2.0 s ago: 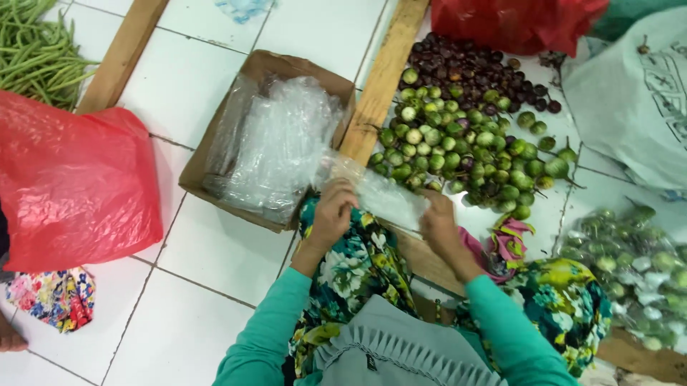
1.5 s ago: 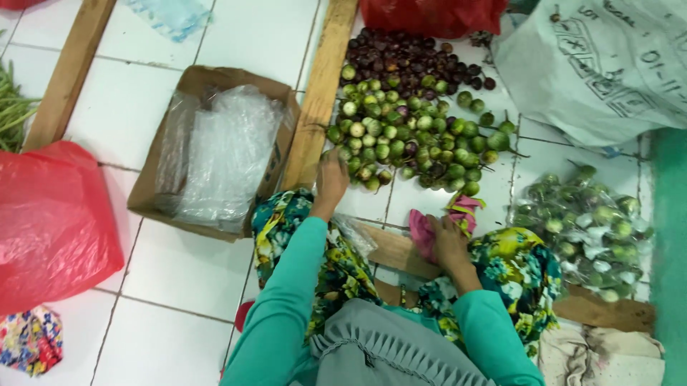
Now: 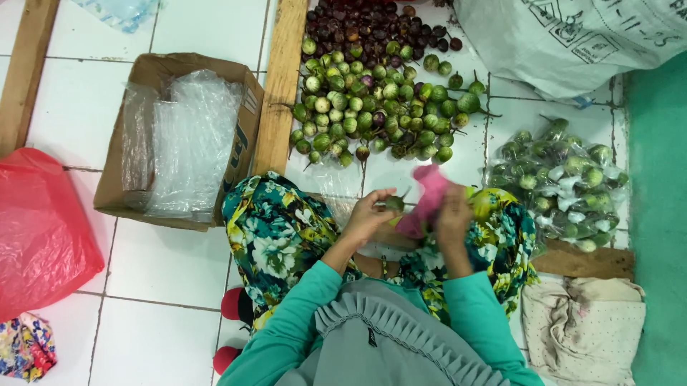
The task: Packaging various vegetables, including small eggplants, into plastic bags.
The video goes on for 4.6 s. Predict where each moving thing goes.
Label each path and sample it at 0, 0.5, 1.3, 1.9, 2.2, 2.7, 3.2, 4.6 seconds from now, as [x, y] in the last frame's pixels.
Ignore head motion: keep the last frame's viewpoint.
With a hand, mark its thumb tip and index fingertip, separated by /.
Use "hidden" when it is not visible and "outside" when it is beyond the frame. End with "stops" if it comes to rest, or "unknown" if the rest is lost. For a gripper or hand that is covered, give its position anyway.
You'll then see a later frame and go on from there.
pink cloth with yellow-green trim: [425, 198] [425, 205] [417, 200] [423, 183] [423, 183] [423, 183] [423, 183] [419, 194]
narrow clear plastic bag: [338, 193] [338, 193] [338, 193] [338, 193] [341, 195] [365, 220] [363, 221] [354, 132]
small round green eggplant: [394, 203] [389, 193] [386, 198] [383, 202] [411, 187] [386, 205] [370, 209] [342, 169]
left hand: [397, 212]/[396, 189] [391, 203]/[376, 178] [390, 201]/[375, 184] [373, 202]/[369, 197] [358, 232]/[358, 220] [372, 202]/[368, 203] [364, 198]/[357, 199] [370, 175]/[365, 174]
right hand: [448, 190]/[442, 194] [444, 183]/[441, 190] [394, 202]/[386, 190] [384, 208]/[382, 193] [415, 189]/[413, 180] [392, 214]/[388, 195] [368, 218]/[370, 203] [428, 183]/[432, 180]

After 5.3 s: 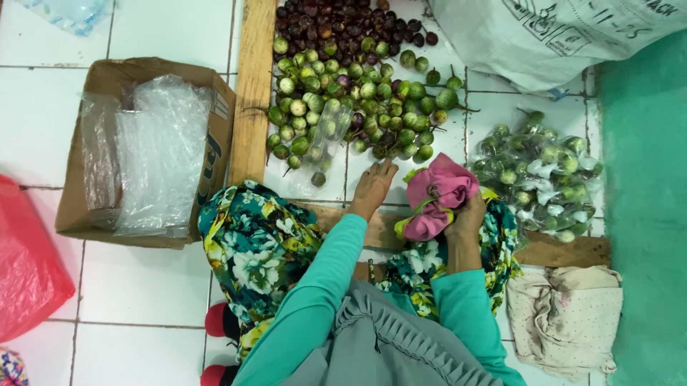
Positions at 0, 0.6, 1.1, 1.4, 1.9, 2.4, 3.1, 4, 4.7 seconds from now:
pink cloth with yellow-green trim: [438, 195] [454, 190] [471, 196] [445, 187] [421, 193] [399, 197] [378, 199] [388, 207] [391, 210]
narrow clear plastic bag: [327, 142] [327, 142] [327, 142] [327, 142] [327, 142] [327, 142] [327, 142] [327, 142] [331, 163]
small pale green eggplant: hidden hidden [425, 152] [407, 168] [400, 194] [374, 195] hidden [382, 186] [343, 143]
left hand: [383, 181]/[393, 168] [396, 184]/[418, 167] [412, 171]/[424, 159] [402, 168]/[398, 159] [395, 194]/[400, 182] [390, 201]/[363, 164] [371, 195]/[376, 190] [329, 118]/[340, 89] [331, 161]/[338, 157]
right hand: [475, 182]/[464, 176] [490, 182]/[482, 173] [506, 192]/[491, 177] [457, 182]/[458, 179] [440, 174]/[437, 176] [403, 180]/[400, 182] [380, 194]/[383, 185] [394, 178]/[389, 179] [358, 132]/[355, 132]

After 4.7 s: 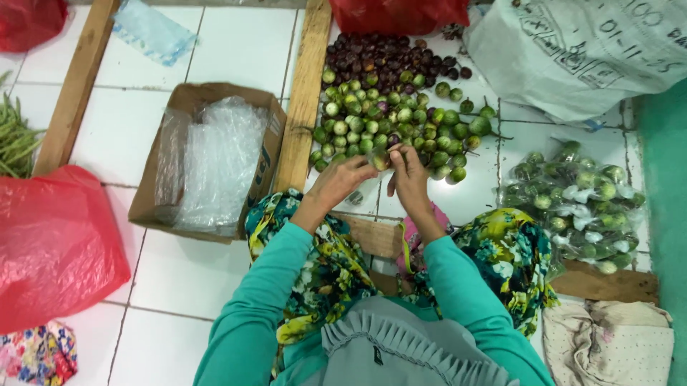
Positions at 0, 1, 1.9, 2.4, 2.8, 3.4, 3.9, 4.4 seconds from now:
pink cloth with yellow-green trim: [419, 236] [419, 236] [390, 209] [394, 218] [394, 210] [402, 205] [403, 208] [429, 214]
narrow clear plastic bag: [366, 180] [410, 142] stops
small round green eggplant: [354, 197] [397, 173] [407, 179] stops
small pale green eggplant: [379, 162] [403, 167] [410, 166] stops
small round green eggplant: hidden [353, 171] [361, 194] [366, 210] [382, 215] [397, 225] [404, 213] [412, 200]
left hand: [367, 177]/[373, 174] [358, 184]/[360, 174] [379, 217]/[389, 222] [356, 208]/[364, 208] [374, 213]/[381, 214] [385, 217]/[395, 223] [378, 212]/[389, 215] [405, 189]/[409, 196]
right hand: [394, 153]/[390, 153] [433, 144]/[437, 127] [398, 223]/[394, 210] [407, 220]/[406, 214] [401, 219]/[395, 205] [404, 217]/[401, 204] [405, 226]/[404, 221] [424, 200]/[421, 191]

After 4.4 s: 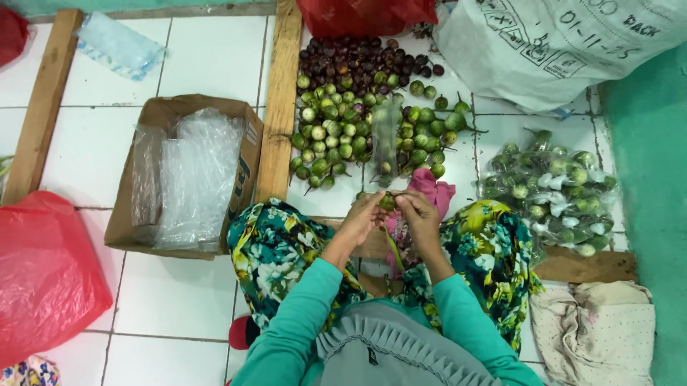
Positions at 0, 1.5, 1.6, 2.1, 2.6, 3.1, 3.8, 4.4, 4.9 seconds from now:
narrow clear plastic bag: [385, 142] [374, 156] [373, 157] [376, 163] [367, 171] [375, 216] [369, 256] [359, 276] [373, 255]
small pale green eggplant: [385, 167] [372, 165] [371, 164] [367, 171] [371, 193] [376, 251] [353, 281] [342, 285] [368, 270]
small round green eggplant: [388, 202] [366, 133] [366, 135] [375, 171] hidden hidden hidden hidden hidden
left hand: [379, 192]/[385, 198] [372, 150]/[369, 145] [374, 152]/[371, 148] [369, 155]/[364, 152] [373, 199]/[339, 158] [386, 230]/[392, 229] [379, 254]/[384, 257] [383, 273]/[382, 264] [378, 245]/[381, 222]
right hand: [397, 201]/[394, 193] [385, 125]/[387, 122] [382, 128]/[384, 124] [384, 150]/[389, 148] [363, 175]/[365, 170] [361, 192]/[357, 181] [409, 230]/[392, 218] [388, 274]/[373, 246] [374, 233]/[381, 239]

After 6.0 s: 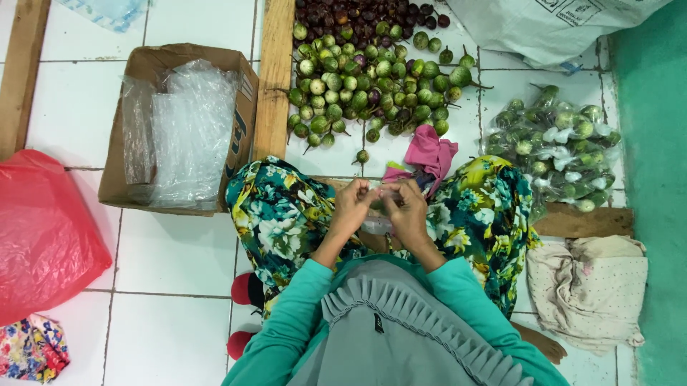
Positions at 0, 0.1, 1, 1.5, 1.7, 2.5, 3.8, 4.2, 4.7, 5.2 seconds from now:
narrow clear plastic bag: [376, 219] [376, 220] [379, 214] [391, 211] [402, 200] [507, 93] [523, 96] stops
narrow clear plastic bag: hidden hidden hidden hidden hidden hidden hidden [250, 174] [235, 149] [322, 145]
left hand: [376, 190]/[372, 189] [375, 190]/[372, 190] [384, 197]/[385, 184] [402, 191]/[408, 171] [424, 174]/[426, 158] [503, 104]/[514, 76] [228, 186]/[224, 182] [218, 188]/[221, 184] [213, 183]/[215, 183] [254, 152]/[251, 142]
right hand: [383, 195]/[385, 187] [384, 196]/[382, 189] [390, 190]/[393, 182] [415, 178]/[418, 171] [431, 166]/[435, 160] [547, 86]/[530, 74] [227, 172]/[222, 164] [240, 164]/[244, 165] [230, 147]/[229, 142] [344, 218]/[338, 199]

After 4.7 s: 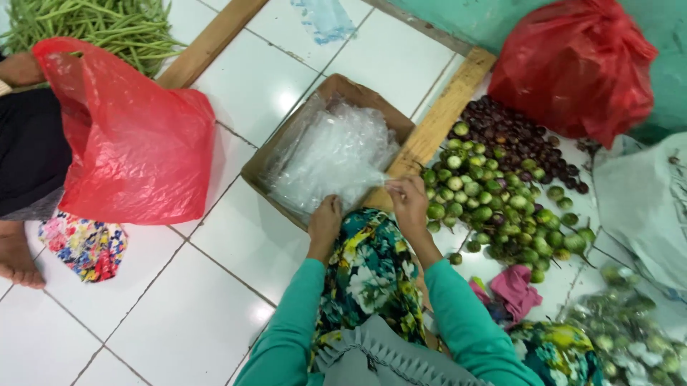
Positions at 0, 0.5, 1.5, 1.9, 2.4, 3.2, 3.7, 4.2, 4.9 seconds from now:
pink cloth with yellow-green trim: [509, 295] [509, 295] [512, 281] [558, 277] [555, 287] [538, 311] [563, 320] stops
narrow clear plastic bag: [367, 180] [438, 218] [438, 218] [438, 218] [438, 218] [438, 218] [438, 218] [442, 220] [510, 275]
small light green eggplant: hidden hidden [473, 221] [488, 240] [516, 277] [505, 303] [471, 289] [488, 296] [538, 255]
left hand: [337, 199]/[335, 197] [400, 201]/[401, 191] [473, 242]/[478, 223] [500, 271]/[503, 271] [510, 283]/[511, 267] [513, 315]/[515, 265] [479, 303]/[473, 257] [434, 209]/[435, 193] [504, 257]/[503, 252]
right hand: [388, 188]/[389, 184] [430, 295]/[434, 276] [494, 299]/[496, 295] [521, 289]/[530, 273] [557, 290]/[546, 279] [521, 295]/[530, 278] [473, 289]/[481, 272] [492, 291]/[489, 276] [544, 260]/[547, 246]

